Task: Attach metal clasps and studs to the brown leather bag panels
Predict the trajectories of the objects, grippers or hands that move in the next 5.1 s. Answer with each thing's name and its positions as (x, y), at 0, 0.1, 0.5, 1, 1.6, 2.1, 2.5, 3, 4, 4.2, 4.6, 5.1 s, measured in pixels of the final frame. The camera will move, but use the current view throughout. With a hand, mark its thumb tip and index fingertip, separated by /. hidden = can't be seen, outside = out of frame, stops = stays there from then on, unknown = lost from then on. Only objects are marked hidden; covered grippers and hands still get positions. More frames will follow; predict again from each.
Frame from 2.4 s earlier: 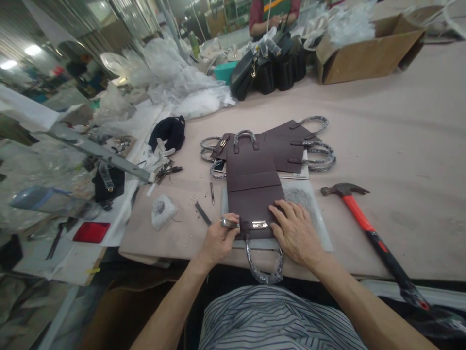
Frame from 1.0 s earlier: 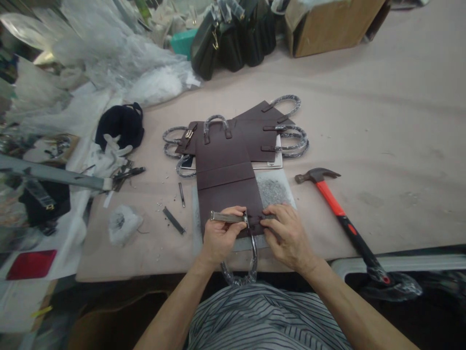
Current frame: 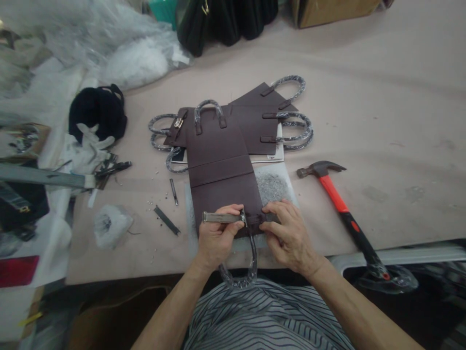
claw hammer with orange and black handle: (342, 209) (342, 209) (342, 209) (342, 209) (342, 209) (342, 209) (342, 209) (344, 210) (384, 312) (399, 303) (425, 289) (392, 309)
two-pronged metal punch: (223, 218) (222, 218) (224, 220) (232, 232) (238, 232) (237, 234) (247, 228) (250, 228) (251, 224) (256, 223) stops
left hand: (240, 220)/(240, 215) (240, 220)/(238, 215) (240, 222)/(239, 217) (248, 228)/(248, 224) (250, 227)/(252, 225) (249, 226)/(251, 226) (252, 224)/(259, 225) (252, 224)/(258, 223) (254, 223)/(260, 224) stops
right hand: (272, 232)/(261, 230) (272, 232)/(261, 231) (273, 235)/(259, 234) (273, 236)/(260, 234) (273, 237)/(260, 235) (279, 230)/(268, 230) (278, 228)/(268, 228) (337, 217)/(340, 204) outside unknown

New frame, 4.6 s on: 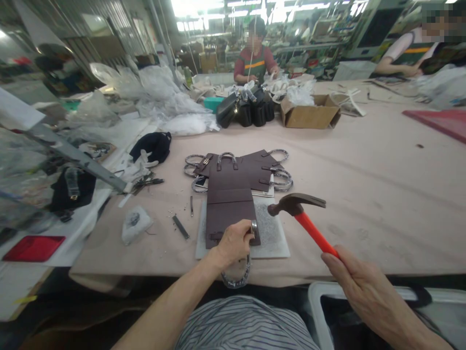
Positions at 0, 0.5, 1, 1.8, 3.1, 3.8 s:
claw hammer with orange and black handle: (331, 253) (314, 256) (319, 232) (315, 231) stops
two-pronged metal punch: (253, 227) (252, 229) (255, 229) (170, 211) (161, 231) (161, 231)
left hand: (249, 236)/(253, 236) (249, 236)/(253, 237) (254, 236)/(254, 238) (179, 219)/(175, 227) (208, 244)/(217, 247) (208, 247)/(220, 243)
right hand: (323, 257)/(334, 276) (316, 264)/(328, 278) (314, 232)/(316, 236) (254, 243)/(251, 230) (253, 240)/(248, 244) (244, 238)/(245, 240)

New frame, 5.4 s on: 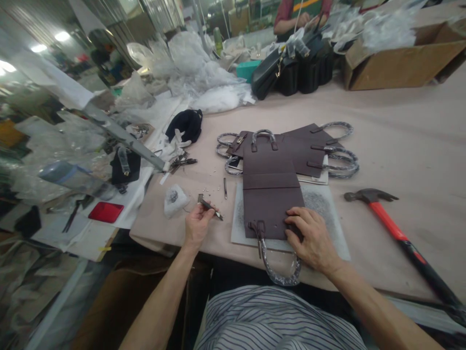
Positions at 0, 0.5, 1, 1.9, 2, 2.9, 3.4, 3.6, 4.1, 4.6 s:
claw hammer with orange and black handle: (398, 235) (398, 235) (398, 235) (398, 235) (398, 235) (398, 235) (398, 235) (398, 235) (398, 235) (399, 251)
flat dark metal chisel: (210, 207) (218, 215) (241, 217) (260, 226) (261, 227) (263, 227) (269, 225) (271, 227) (274, 224) (275, 220)
left hand: (214, 209)/(210, 204) (223, 217)/(220, 212) (251, 221)/(247, 217) (265, 229)/(265, 224) (266, 229)/(266, 224) (267, 228)/(270, 226) (270, 226)/(274, 224) (271, 226)/(276, 225) stops
right hand: (289, 229)/(286, 224) (288, 228)/(286, 224) (289, 229)/(286, 225) (289, 229)/(286, 224) (289, 229)/(286, 224) (289, 229)/(286, 224) (289, 230)/(286, 224) (289, 229)/(286, 224) (322, 230)/(319, 223) (379, 246)/(396, 253)

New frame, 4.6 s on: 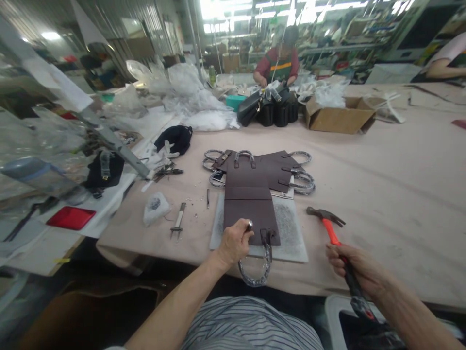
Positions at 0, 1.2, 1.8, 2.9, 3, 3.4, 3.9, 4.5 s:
claw hammer with orange and black handle: (339, 251) (337, 252) (328, 247) stops
flat dark metal chisel: (250, 226) (248, 228) (245, 230) (242, 231) (242, 231) (243, 232) (245, 235) (248, 231)
right hand: (325, 247)/(336, 252) (328, 243)/(332, 257) (257, 240)/(255, 228) stops

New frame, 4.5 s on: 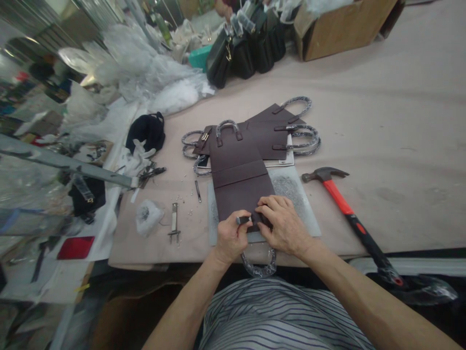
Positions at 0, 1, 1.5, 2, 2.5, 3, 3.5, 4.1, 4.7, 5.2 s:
claw hammer with orange and black handle: (347, 211) (349, 214) (347, 225) (344, 233) (346, 218) (338, 212) stops
flat dark metal chisel: (244, 221) (245, 216) (248, 216) (248, 214) (249, 216) (250, 216) (217, 207) (203, 224) (181, 226) (187, 220)
left hand: (246, 220)/(250, 217) (249, 218)/(252, 216) (250, 218)/(253, 218) (251, 217)/(254, 216) (251, 218)/(255, 216) (251, 220)/(256, 214) (222, 207)/(223, 205) (207, 222)/(210, 219) (187, 221)/(187, 225) (189, 216)/(185, 216)
right hand: (261, 222)/(256, 214) (339, 218)/(343, 206) (333, 215)/(343, 227) (323, 252)/(343, 259) (332, 218)/(349, 238) (275, 215)/(273, 204) (261, 223)/(255, 214) stops

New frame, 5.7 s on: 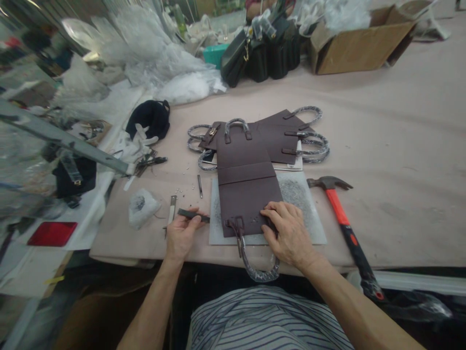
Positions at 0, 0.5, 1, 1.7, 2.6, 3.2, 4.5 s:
claw hammer with orange and black handle: (343, 221) (343, 221) (343, 221) (343, 221) (343, 221) (357, 227) (368, 221)
thin metal hole punch: (200, 186) (200, 186) (197, 181) (240, 207) (257, 211) stops
left hand: (200, 215)/(197, 210) (192, 205)/(188, 198) (200, 184)/(198, 187) (242, 205)/(244, 209) (256, 213)/(260, 215) (256, 216)/(259, 219) (257, 217)/(262, 218)
right hand: (264, 225)/(260, 214) (265, 222)/(261, 213) (265, 223)/(261, 214) (265, 224)/(260, 214) (266, 225)/(262, 217) (339, 223)/(347, 229) (360, 216)/(365, 234)

